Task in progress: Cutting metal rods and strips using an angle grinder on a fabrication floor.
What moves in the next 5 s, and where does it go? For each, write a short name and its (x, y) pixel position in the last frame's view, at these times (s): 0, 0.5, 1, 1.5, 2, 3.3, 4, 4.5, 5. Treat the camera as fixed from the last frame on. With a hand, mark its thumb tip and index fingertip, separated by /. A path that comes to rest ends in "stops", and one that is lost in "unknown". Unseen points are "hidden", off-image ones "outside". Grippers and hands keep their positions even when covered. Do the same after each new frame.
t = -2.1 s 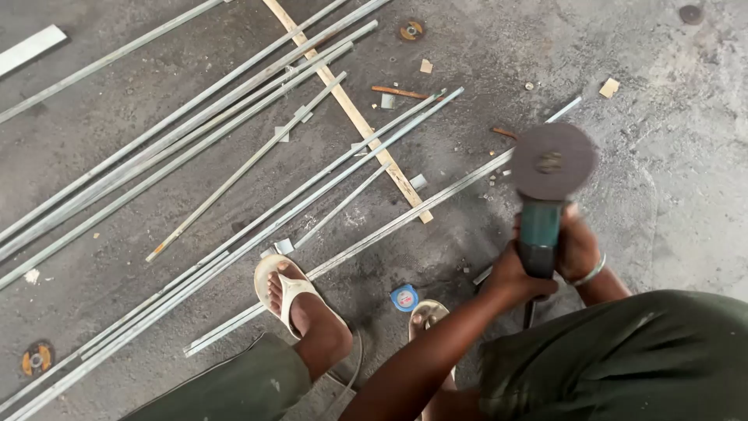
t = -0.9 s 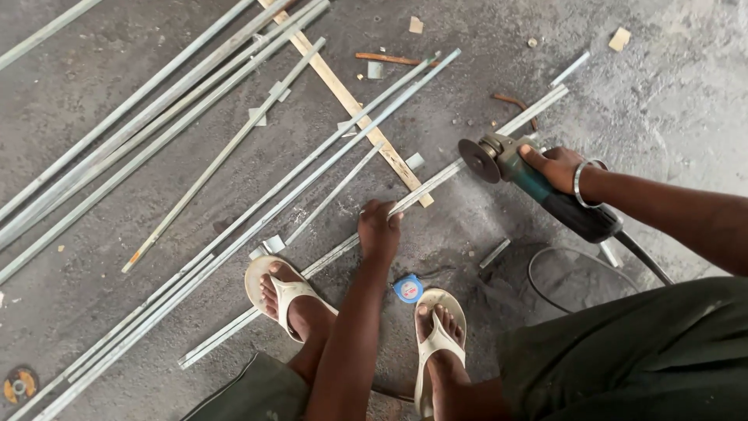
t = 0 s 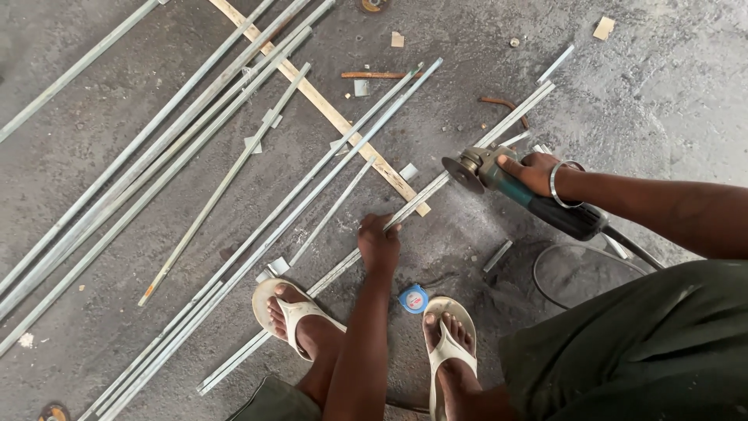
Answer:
angle grinder: (522, 193) (519, 192) (508, 188) (504, 186) (531, 202) (512, 195) stops
right hand: (499, 157)/(522, 186) (496, 158)/(520, 183) (487, 156)/(515, 180) (481, 152)/(510, 180) (508, 166)/(532, 194) (490, 160)/(516, 186) (486, 154)/(512, 177) stops

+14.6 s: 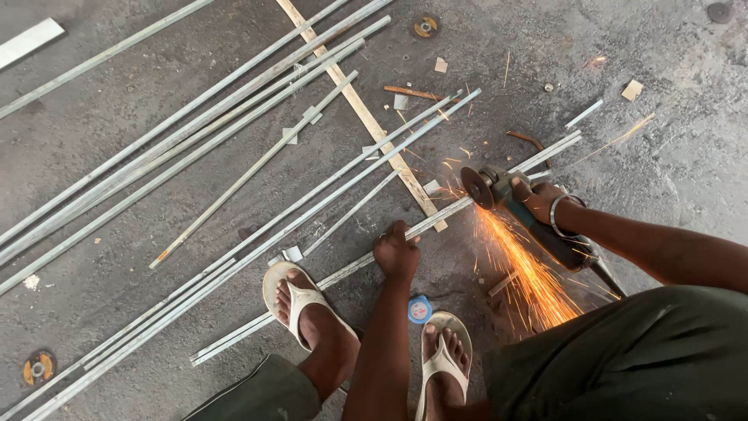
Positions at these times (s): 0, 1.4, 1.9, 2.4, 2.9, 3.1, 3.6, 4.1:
angle grinder: (527, 216) (535, 226) (550, 227) (576, 251) (593, 262) (607, 260) (628, 272) (601, 269)
pair of long metal rods: (388, 247) (380, 252) (344, 272) (348, 276) (357, 279) (362, 277) (364, 286) (363, 279)
left hand: (409, 238)/(405, 231) (415, 238)/(407, 232) (411, 237)/(406, 231) (419, 239)/(409, 231) (416, 249)/(412, 236) (410, 256)/(405, 242) (401, 268)/(396, 256) (406, 261)/(397, 244)
right hand: (513, 180)/(529, 207) (519, 192)/(538, 219) (574, 203)/(548, 220) (615, 251)/(582, 268) (678, 330)/(644, 338) (709, 371)/(674, 374) outside unknown

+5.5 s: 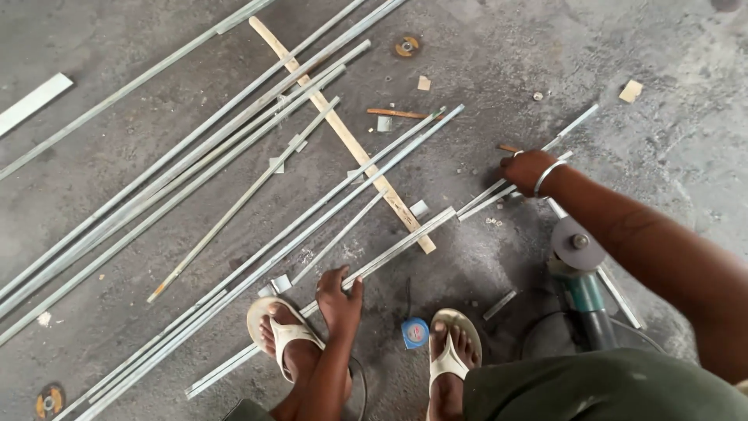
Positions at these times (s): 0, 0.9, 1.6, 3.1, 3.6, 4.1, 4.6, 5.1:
pair of long metal rods: (323, 299) (328, 293) (329, 289) (324, 295) (354, 283) (372, 275) (367, 279) (367, 279)
pair of short metal rod offcuts: (512, 181) (606, 106) (603, 240) (606, 264) stops
short metal rod: (338, 237) (338, 237) (338, 237) (338, 237) (338, 237) (338, 237) (338, 240) (373, 226)
left hand: (358, 281)/(347, 270) (355, 273)/(347, 263) (354, 267)/(346, 258) (330, 295)/(331, 278) (361, 283)/(361, 273) (377, 277)/(375, 269) (361, 258)/(354, 250) (362, 242)/(361, 236)
right hand: (520, 184)/(501, 176) (604, 121)/(612, 112) (608, 239)/(609, 228) (452, 330)/(451, 321) (476, 333)/(479, 324) (456, 307)/(453, 296) (420, 305)/(422, 291) (444, 327)/(444, 315)

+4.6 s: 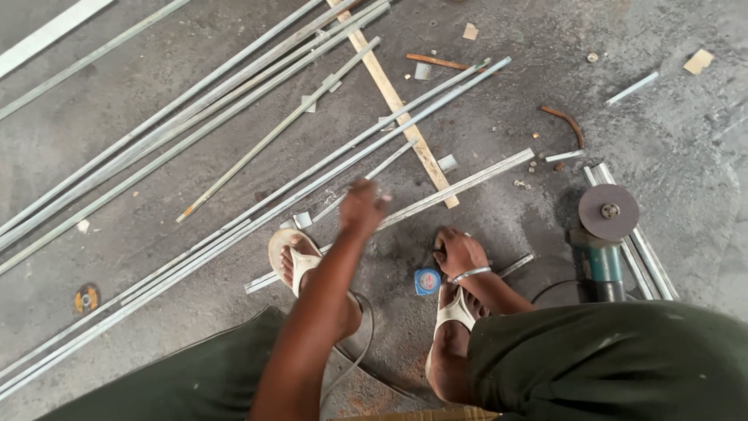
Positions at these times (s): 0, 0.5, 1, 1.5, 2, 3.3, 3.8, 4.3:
short metal rod: (365, 181) (401, 173) (471, 182) (470, 177) (468, 180) (466, 184) (471, 180) (470, 172)
small flat marking chalk: hidden (462, 267) (463, 269) (463, 270) (460, 271) (465, 271) (435, 237) (403, 201)
left hand: (385, 204)/(379, 195) (388, 188)/(387, 183) (453, 191)/(456, 185) (467, 183)/(469, 176) (473, 184)/(472, 174) (482, 197)/(473, 178) (478, 184)/(476, 175) (475, 180)/(471, 170)
right hand: (439, 256)/(442, 242) (459, 279)/(461, 268) (464, 280)/(470, 268) (463, 281)/(471, 268) (461, 282)/(467, 270) (465, 283)/(470, 273) (583, 182)/(582, 187) (405, 202)/(412, 197)

